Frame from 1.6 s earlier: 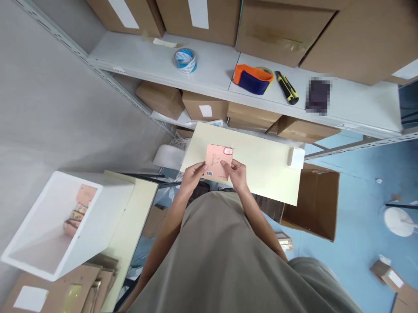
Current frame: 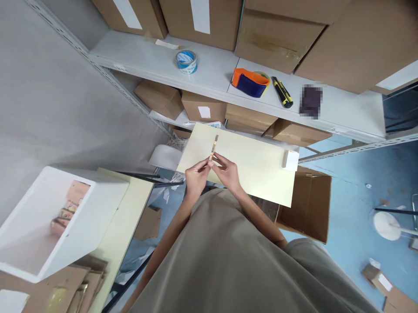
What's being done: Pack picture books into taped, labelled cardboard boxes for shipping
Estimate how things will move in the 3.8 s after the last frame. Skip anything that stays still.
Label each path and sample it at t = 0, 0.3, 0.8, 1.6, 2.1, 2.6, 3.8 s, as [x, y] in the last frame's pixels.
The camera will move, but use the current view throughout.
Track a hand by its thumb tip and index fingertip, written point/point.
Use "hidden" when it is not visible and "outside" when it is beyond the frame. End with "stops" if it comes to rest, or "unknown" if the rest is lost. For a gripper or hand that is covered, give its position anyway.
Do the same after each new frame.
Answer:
pink picture book: [214, 149] [216, 152] [211, 153] [214, 158] [213, 158] [210, 159] [209, 145]
left hand: [212, 164]/[211, 160] [202, 158]/[203, 153] [206, 157]/[207, 155] [204, 163]/[203, 158] [201, 164]/[201, 165] [200, 158]/[200, 163] [208, 148]/[212, 143]
right hand: [211, 162]/[213, 153] [223, 153]/[219, 151] [222, 155]/[223, 149] [219, 162]/[221, 162] [224, 161]/[220, 153] [221, 159]/[219, 166] [206, 153]/[206, 156]

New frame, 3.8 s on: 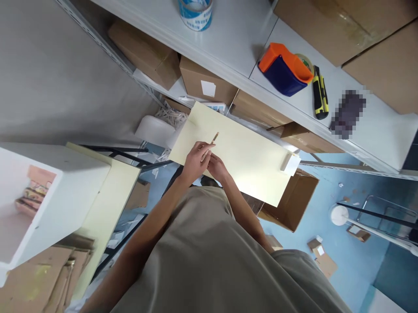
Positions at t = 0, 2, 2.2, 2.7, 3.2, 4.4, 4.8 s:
pink picture book: [212, 145] [203, 119] stops
white foam wrapping sheet: [155, 132] [178, 134] [191, 133] [242, 164] [228, 162] [209, 155] [215, 157]
left hand: [210, 152]/[216, 146] [160, 122]/[161, 126] [179, 127]/[178, 131] [249, 165]/[249, 162] [202, 159]/[198, 150] [172, 136]/[172, 136] [183, 143]/[182, 143]
right hand: [206, 154]/[205, 156] [171, 114]/[170, 127] [201, 120]/[199, 131] [293, 168]/[292, 179] [274, 172]/[273, 174] [255, 174]/[256, 174] [263, 179]/[260, 179]

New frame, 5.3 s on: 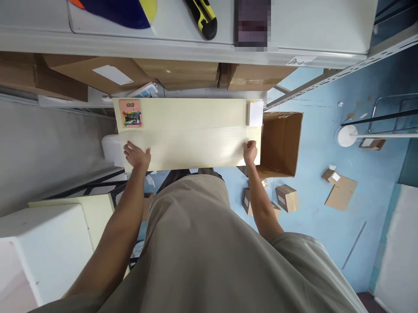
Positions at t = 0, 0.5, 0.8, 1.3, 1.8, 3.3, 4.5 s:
pink picture book: [131, 114] [131, 114] [131, 114] [131, 114] [132, 112] [229, 141] [225, 140]
white foam wrapping sheet: [189, 147] [179, 147] [172, 150] [166, 148] [170, 145] [191, 149] [184, 147]
left hand: [149, 149]/[128, 142] [153, 148]/[128, 143] [139, 150]/[122, 142] [125, 143]/[127, 138] [133, 116]/[124, 114] [223, 146]/[222, 146] [228, 140]/[218, 138]
right hand: [246, 144]/[247, 143] [214, 147]/[221, 139] [195, 155]/[202, 141] [193, 149]/[201, 134] [191, 149]/[203, 135] [244, 141]/[244, 142] [236, 142]/[235, 139]

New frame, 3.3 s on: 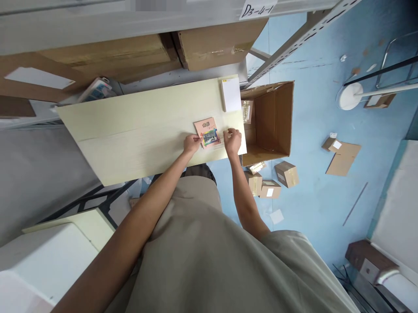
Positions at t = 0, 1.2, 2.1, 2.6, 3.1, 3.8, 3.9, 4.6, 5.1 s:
pink picture book: [208, 133] [204, 132] [205, 131] [200, 133] [197, 136] [195, 134] [193, 134] [199, 130] [199, 130]
white foam wrapping sheet: [167, 150] [159, 149] [147, 147] [141, 148] [140, 150] [141, 154] [139, 155] [135, 152] [135, 152]
yellow and black utility knife: outside outside outside outside outside outside outside outside [148, 117]
left hand: [202, 139]/[202, 139] [207, 133]/[196, 131] [211, 147]/[211, 140] [194, 151]/[195, 148] [187, 149]/[187, 148] [183, 152]/[186, 137] [181, 151]/[185, 138] [71, 99]/[67, 70] [169, 147]/[171, 135]
right hand: [224, 130]/[225, 131] [215, 134]/[214, 130] [208, 132]/[200, 130] [187, 120]/[194, 117] [179, 128]/[184, 125] [182, 131]/[180, 119] [177, 135]/[174, 122] outside [154, 133]/[158, 110]

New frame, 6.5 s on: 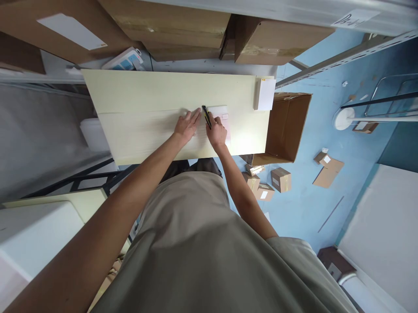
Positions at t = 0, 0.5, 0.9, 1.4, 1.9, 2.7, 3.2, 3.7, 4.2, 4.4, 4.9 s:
pink picture book: [221, 122] [221, 122] [221, 122] [221, 122] [221, 122] [221, 122] [218, 124] [220, 131] [161, 139] [138, 143] [102, 156]
yellow and black utility knife: [207, 117] [208, 125] [210, 141] [214, 166] [232, 95] outside stops
left hand: [205, 137]/[205, 114] [206, 136]/[206, 114] [204, 136]/[204, 115] [201, 137]/[204, 117] [210, 116]/[220, 103] [209, 140]/[211, 129] [212, 148]/[214, 136] [211, 137]/[212, 134] [124, 178]/[127, 176] [57, 219]/[97, 192] [57, 217]/[68, 202]
right hand: [208, 125]/[209, 111] [210, 132]/[210, 121] [211, 148]/[211, 137] [216, 174]/[217, 161] [226, 114]/[240, 91] [221, 62]/[218, 53] [225, 126]/[227, 128] [236, 139]/[233, 139] [148, 179]/[156, 164] [108, 198]/[123, 179] [60, 225]/[52, 209]

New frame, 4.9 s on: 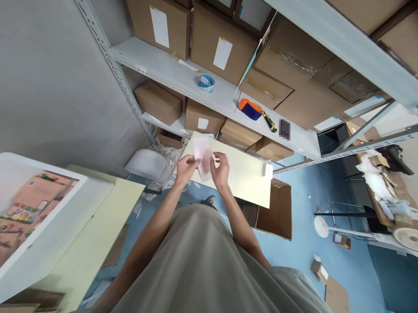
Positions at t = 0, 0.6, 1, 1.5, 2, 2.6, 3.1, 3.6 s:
pink picture book: [203, 156] [198, 152] [197, 151] [197, 153] [196, 153] [203, 140] [200, 137] [197, 135]
left hand: [201, 159]/[198, 160] [193, 156]/[190, 152] [189, 158]/[189, 155] [188, 159]/[184, 156] [190, 156]/[189, 164] [198, 149]/[196, 145] [195, 147]/[195, 144] [183, 154]/[185, 154]
right hand: [210, 159]/[210, 154] [203, 155]/[205, 156] [205, 158]/[206, 156] [205, 158]/[205, 157] [208, 154]/[205, 166] [206, 146]/[205, 148] [203, 148]/[201, 145] [200, 142]/[199, 141]

